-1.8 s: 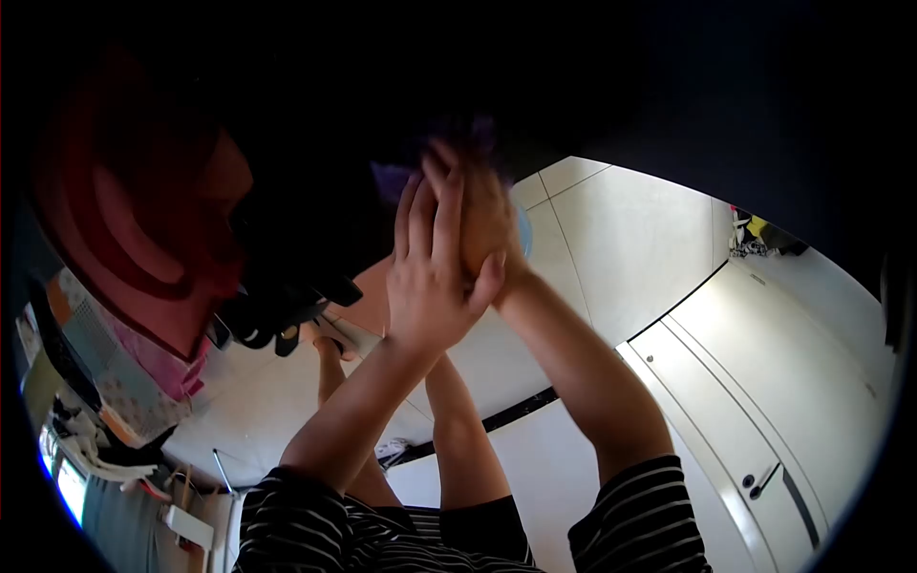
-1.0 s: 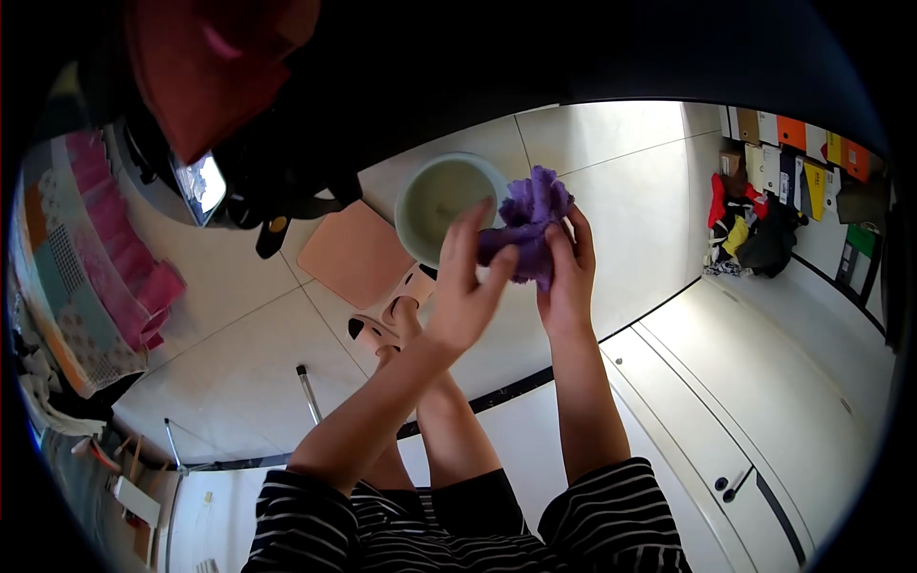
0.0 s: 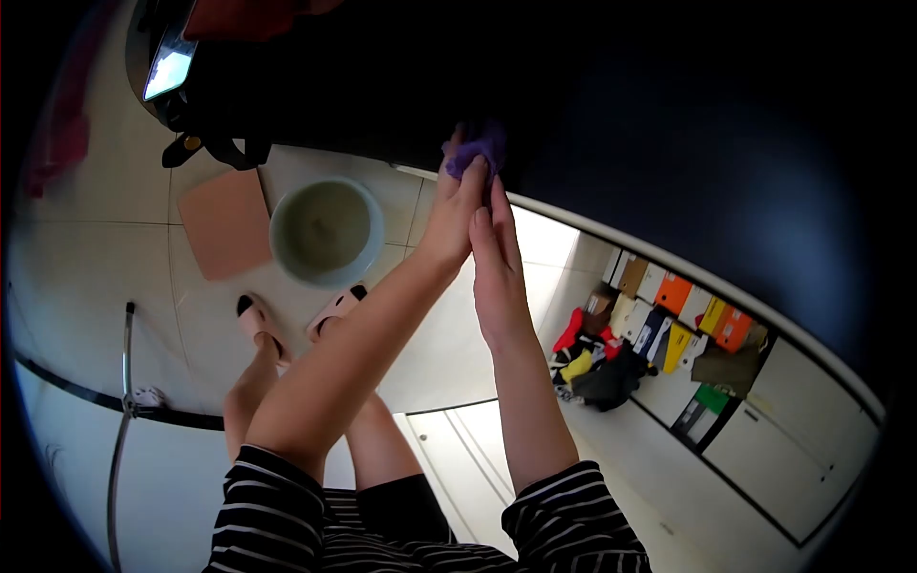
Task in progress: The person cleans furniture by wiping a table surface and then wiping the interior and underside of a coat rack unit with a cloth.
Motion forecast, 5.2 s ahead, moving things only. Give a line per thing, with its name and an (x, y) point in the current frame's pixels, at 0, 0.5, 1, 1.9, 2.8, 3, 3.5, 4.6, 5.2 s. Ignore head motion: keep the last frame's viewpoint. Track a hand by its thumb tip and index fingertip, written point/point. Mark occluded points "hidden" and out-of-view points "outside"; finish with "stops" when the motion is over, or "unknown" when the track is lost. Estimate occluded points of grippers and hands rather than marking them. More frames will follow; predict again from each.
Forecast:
purple cleaning cloth: (476, 150) (661, 138) (519, 112) (509, 55) (541, 17) outside (724, 62) hidden hidden
left hand: (477, 159)/(471, 134) (674, 261)/(703, 183) (537, 132)/(524, 105) (535, 53)/(535, 58) outside/(568, 8) (743, 17)/outside (765, 149)/(781, 91) unknown
right hand: (479, 213)/(490, 174) (577, 386)/(597, 331) (542, 180)/(536, 149) (546, 145)/(550, 113) (624, 71)/(619, 50) (714, 100)/(709, 86) (768, 280)/(777, 209) (880, 328)/(879, 245) unknown

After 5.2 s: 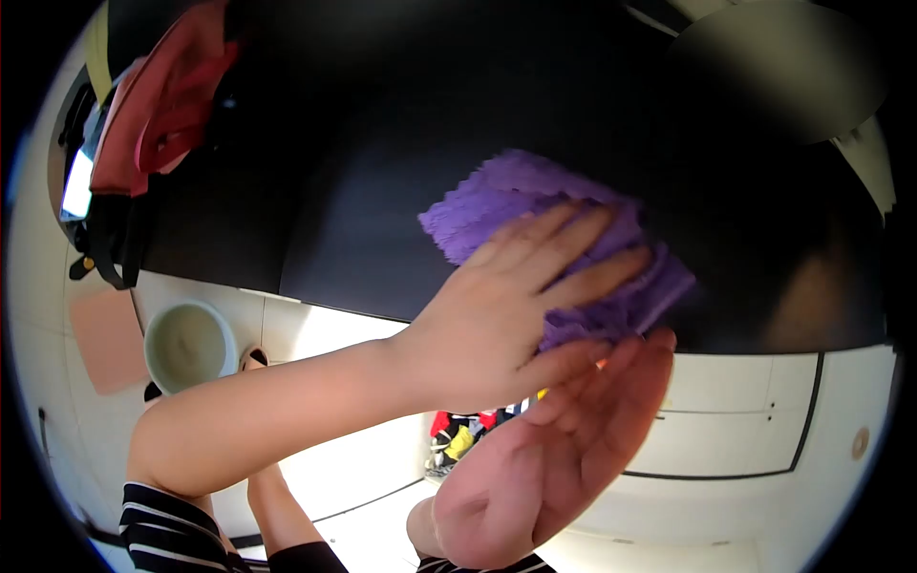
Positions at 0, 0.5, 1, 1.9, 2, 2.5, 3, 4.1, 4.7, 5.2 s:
purple cleaning cloth: (552, 229) (749, 260) (854, 278) hidden hidden hidden hidden hidden hidden hidden
left hand: (576, 351)/(628, 254) (749, 363)/(790, 262) (818, 354)/(867, 298) unknown
right hand: (539, 445)/(662, 353) (738, 469)/(828, 361) unknown

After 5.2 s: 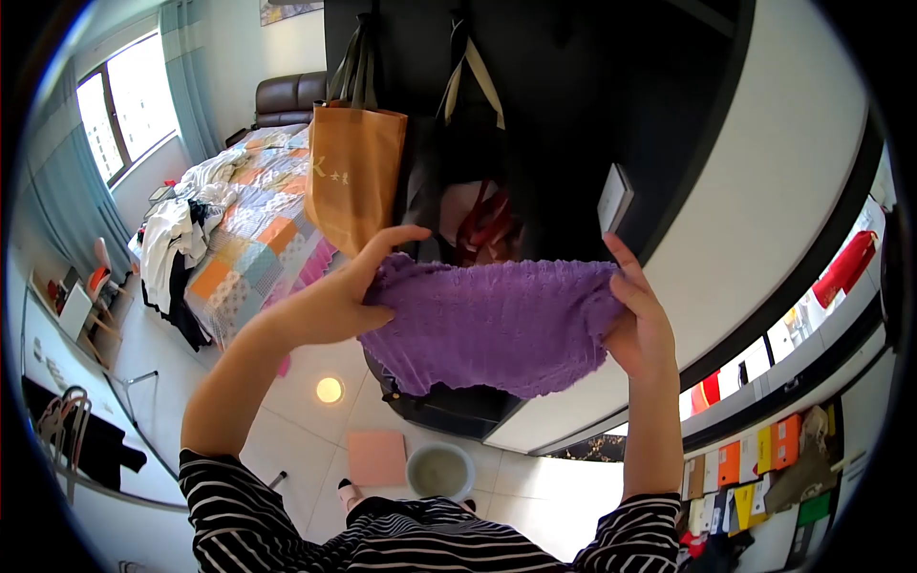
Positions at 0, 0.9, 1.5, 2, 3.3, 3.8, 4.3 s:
purple cleaning cloth: (490, 322) (440, 335) (581, 290) (649, 123) (683, 114) (655, 102) (654, 56)
left hand: (390, 307)/(420, 230) (360, 275)/(406, 259) (535, 176)/(547, 177) (640, 134)/(655, 111) (661, 152)/(673, 95) (634, 125)/(642, 85) (635, 65)/(644, 30)
right hand: (608, 285)/(608, 237) (523, 384)/(600, 324) (660, 387)/(687, 359) (642, 147)/(665, 84) (661, 181)/(673, 114) (637, 135)/(638, 97) (633, 88)/(640, 56)

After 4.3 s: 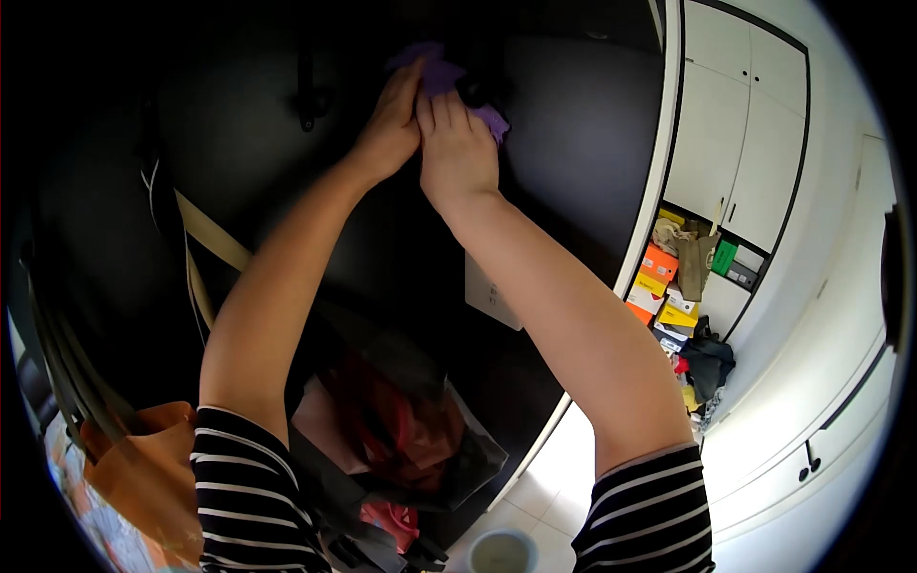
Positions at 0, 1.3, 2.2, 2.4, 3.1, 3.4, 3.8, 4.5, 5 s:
purple cleaning cloth: (447, 86) (481, 94) (487, 104) (478, 113) (470, 112) (473, 149) (487, 83) (477, 119) (473, 90)
left hand: (420, 109)/(418, 56) (478, 116)/(463, 45) (494, 122)/(467, 68) (486, 109)/(471, 65) (480, 111)/(471, 100) (462, 135)/(464, 121) (478, 67)/(468, 47) (427, 106)/(386, 85) (446, 99)/(459, 62)
right hand: (432, 141)/(428, 94) (493, 107)/(490, 44) (513, 91)/(493, 45) (514, 105)/(502, 62) (500, 104)/(485, 67) (494, 138)/(500, 96) (504, 85)/(518, 51) (532, 130)/(527, 74) (491, 108)/(482, 49)

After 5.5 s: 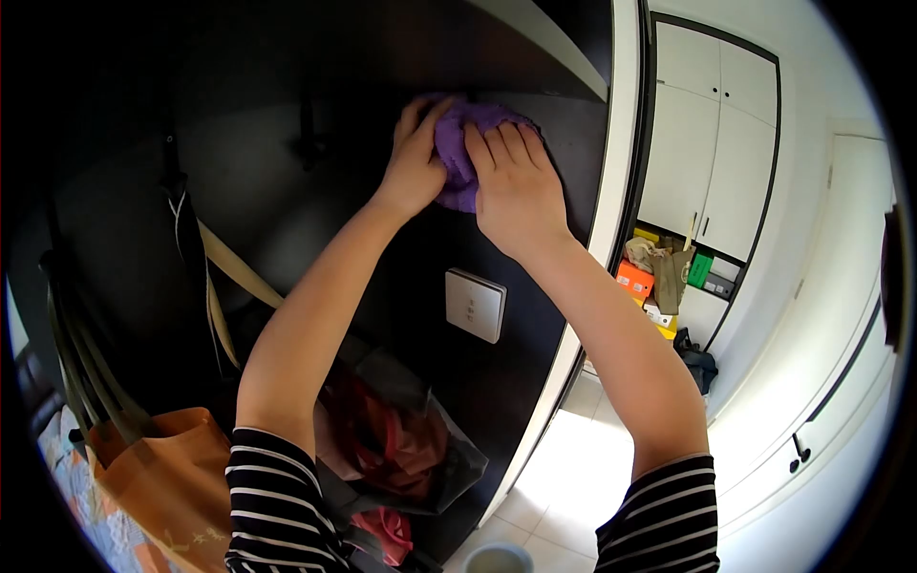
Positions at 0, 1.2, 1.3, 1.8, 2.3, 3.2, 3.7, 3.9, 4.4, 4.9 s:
purple cleaning cloth: (461, 148) (571, 182) (563, 183) (469, 186) (456, 204) (479, 239) (538, 322) (487, 303) (509, 309) (519, 314)
left hand: (442, 149)/(451, 98) (549, 199)/(544, 166) (541, 201)/(535, 171) (422, 160)/(405, 134) (427, 195)/(401, 178) (468, 227)/(484, 221) (531, 334)/(527, 296) (464, 313)/(460, 261) (482, 307)/(500, 282) (507, 338)/(529, 313)
right hand: (487, 174)/(473, 126) (594, 178)/(583, 128) (582, 184)/(572, 134) (484, 213)/(482, 159) (481, 234)/(465, 185) (496, 265)/(481, 235) (558, 359)/(554, 333) (518, 351)/(516, 301) (521, 342)/(517, 298) (534, 370)/(536, 325)

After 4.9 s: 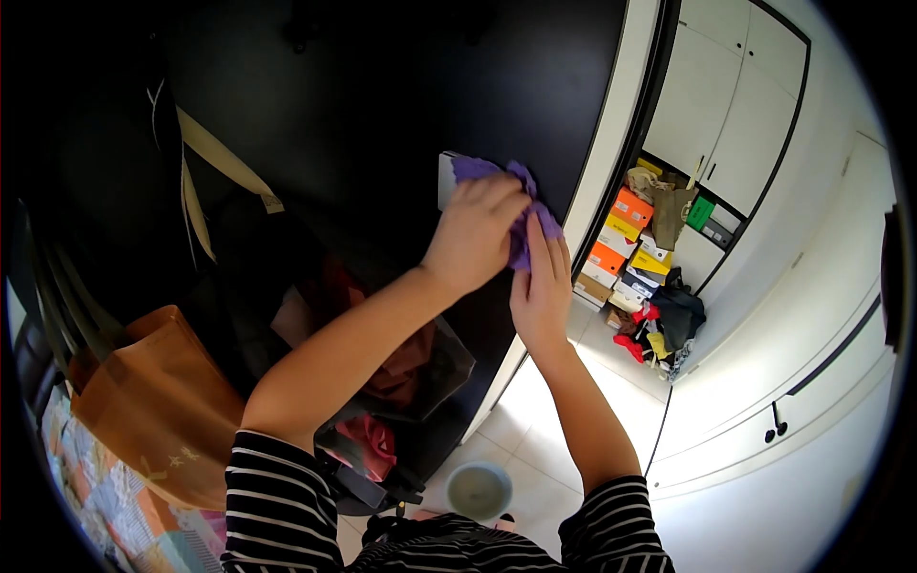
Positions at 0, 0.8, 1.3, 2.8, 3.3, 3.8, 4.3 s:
purple cleaning cloth: (516, 201) (467, 216) (468, 209) (479, 257) (484, 252) (478, 242) (481, 280)
left hand: (501, 225)/(526, 199) (437, 205)/(430, 167) (441, 213)/(431, 178) (458, 258)/(453, 213) (465, 246)/(464, 198) (459, 232)/(460, 183) (458, 273)/(475, 237)
right hand: (529, 265)/(534, 212) (484, 263)/(498, 210) (483, 255)/(493, 199) (496, 300)/(500, 257) (504, 303)/(509, 258) (497, 298)/(502, 257) (499, 315)/(499, 273)

